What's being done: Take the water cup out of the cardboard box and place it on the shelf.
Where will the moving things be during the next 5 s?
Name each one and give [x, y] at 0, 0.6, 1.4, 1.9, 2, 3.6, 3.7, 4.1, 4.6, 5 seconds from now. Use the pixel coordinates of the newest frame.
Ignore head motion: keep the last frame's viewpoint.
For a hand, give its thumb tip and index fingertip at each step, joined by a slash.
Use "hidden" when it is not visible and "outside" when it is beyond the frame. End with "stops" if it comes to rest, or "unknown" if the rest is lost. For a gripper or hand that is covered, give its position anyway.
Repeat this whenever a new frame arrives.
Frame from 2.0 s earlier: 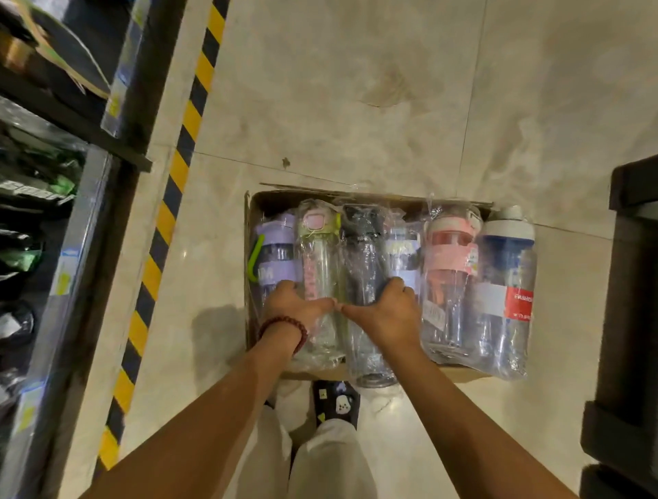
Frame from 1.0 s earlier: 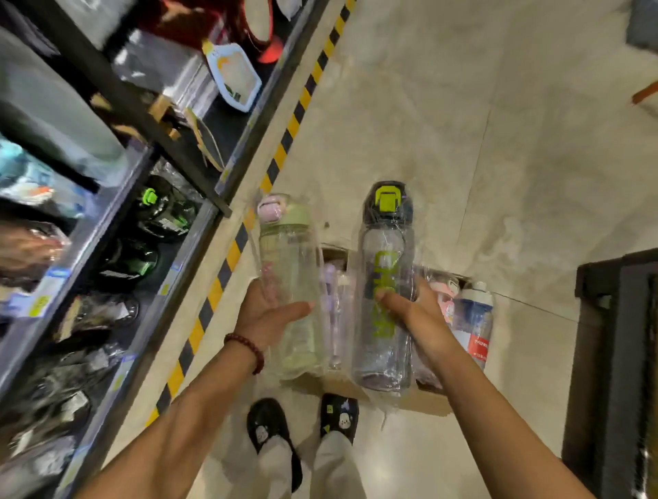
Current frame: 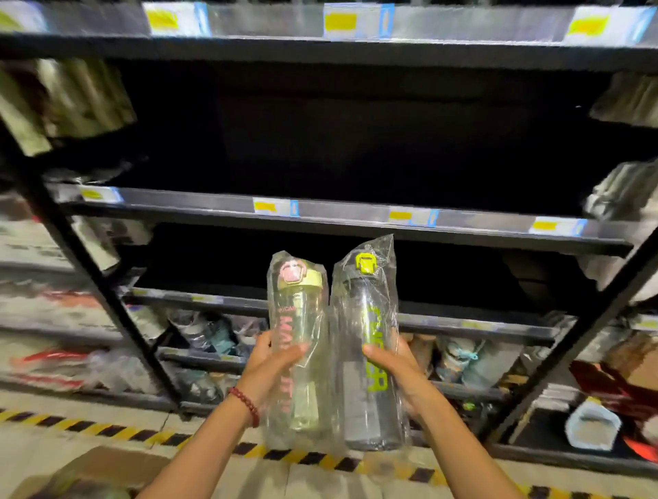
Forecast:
pale green bottle with pink latch: [299, 348] [151, 309] [167, 251] [170, 250] [166, 251] hidden [165, 245] stops
gray bottle with green CHEER lettering: [368, 350] [200, 301] [205, 259] [205, 248] [200, 248] [197, 236] [192, 244] stops
left hand: [311, 352]/[297, 328] [166, 308]/[150, 298] [176, 250]/[167, 252] [182, 260]/[178, 260] [179, 263]/[178, 261] unknown
right hand: [352, 348]/[370, 322] [191, 303]/[216, 282] [203, 241]/[221, 249] [202, 246]/[212, 255] [195, 253]/[205, 262] [197, 260]/[216, 247] [200, 263]/[221, 251] [241, 321]/[259, 310] outside outside

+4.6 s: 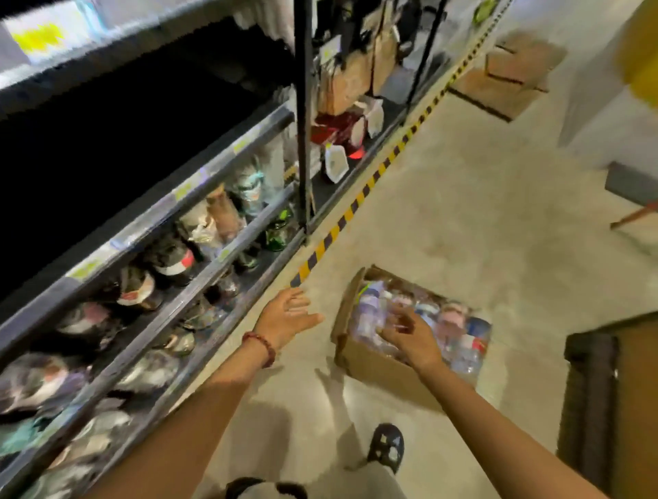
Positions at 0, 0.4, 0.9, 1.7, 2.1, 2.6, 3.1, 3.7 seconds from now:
pink bottle with bunny picture: [450, 327] [450, 327] [450, 327] [453, 332] [444, 287] [370, 204] [166, 321] outside
clear bottle with red and white label: [471, 348] [471, 348] [471, 348] [477, 351] [478, 297] [420, 213] [274, 246] [26, 370]
left hand: [317, 324]/[304, 298] [447, 336]/[422, 315] [456, 338]/[439, 319] [463, 344]/[447, 331] [458, 298]/[436, 283] [389, 225]/[358, 199] [217, 336]/[143, 307] outside
right hand: [373, 335]/[387, 316] [486, 358]/[492, 349] [472, 345]/[486, 347] [465, 346]/[484, 350] [463, 300]/[486, 292] [410, 229]/[429, 198] [276, 289]/[271, 212] [16, 410]/[24, 344]

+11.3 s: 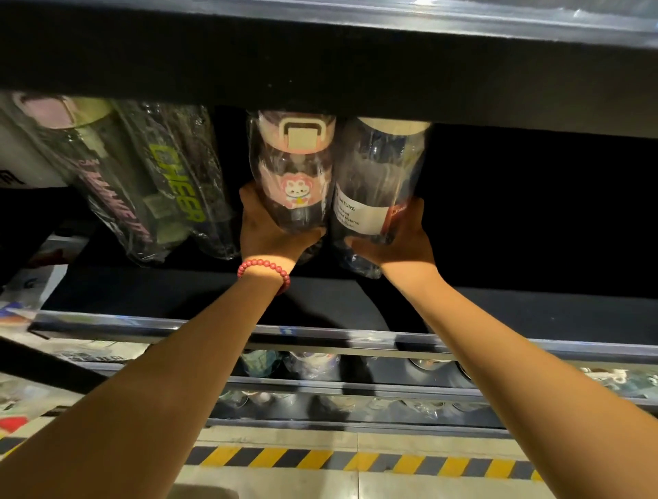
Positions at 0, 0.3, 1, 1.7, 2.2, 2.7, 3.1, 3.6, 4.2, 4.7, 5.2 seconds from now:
clear bottle with red and white label: [374, 193] [375, 192] [372, 208] stops
right hand: [343, 235]/[388, 202] [345, 235]/[390, 199] [359, 254]/[410, 208] outside outside outside outside outside outside outside outside

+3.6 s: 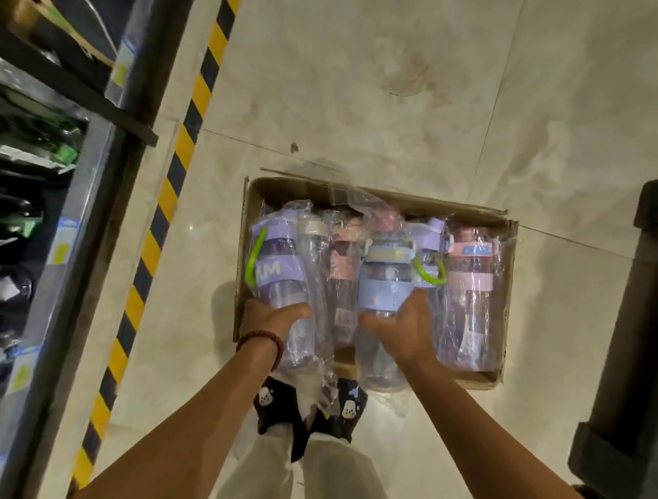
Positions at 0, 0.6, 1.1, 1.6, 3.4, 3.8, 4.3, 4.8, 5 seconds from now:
purple bottle with green strap: [282, 288] outside hidden hidden hidden hidden hidden hidden hidden
clear bottle with light blue band: [385, 307] outside hidden hidden hidden hidden hidden hidden hidden
left hand: [317, 307]/[280, 294] outside unknown
right hand: [351, 313]/[386, 293] outside/[59, 217] unknown

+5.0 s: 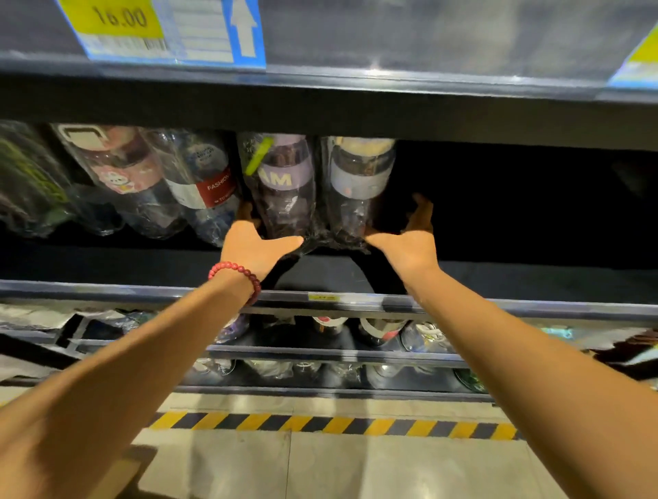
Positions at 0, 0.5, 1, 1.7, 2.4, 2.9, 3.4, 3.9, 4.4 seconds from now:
clear bottle with peach-pink band: hidden hidden outside outside outside outside outside [544, 380] [486, 259]
pink bottle with blue latch: hidden hidden outside outside outside outside outside outside [574, 272]
left hand: [296, 233]/[271, 234] [504, 439]/[453, 361] outside outside outside outside outside [562, 429]/[554, 391] [514, 289]/[485, 265]
right hand: [355, 229]/[404, 196] [515, 416]/[546, 398] outside outside outside outside outside [650, 490]/outside [551, 291]/[576, 270]

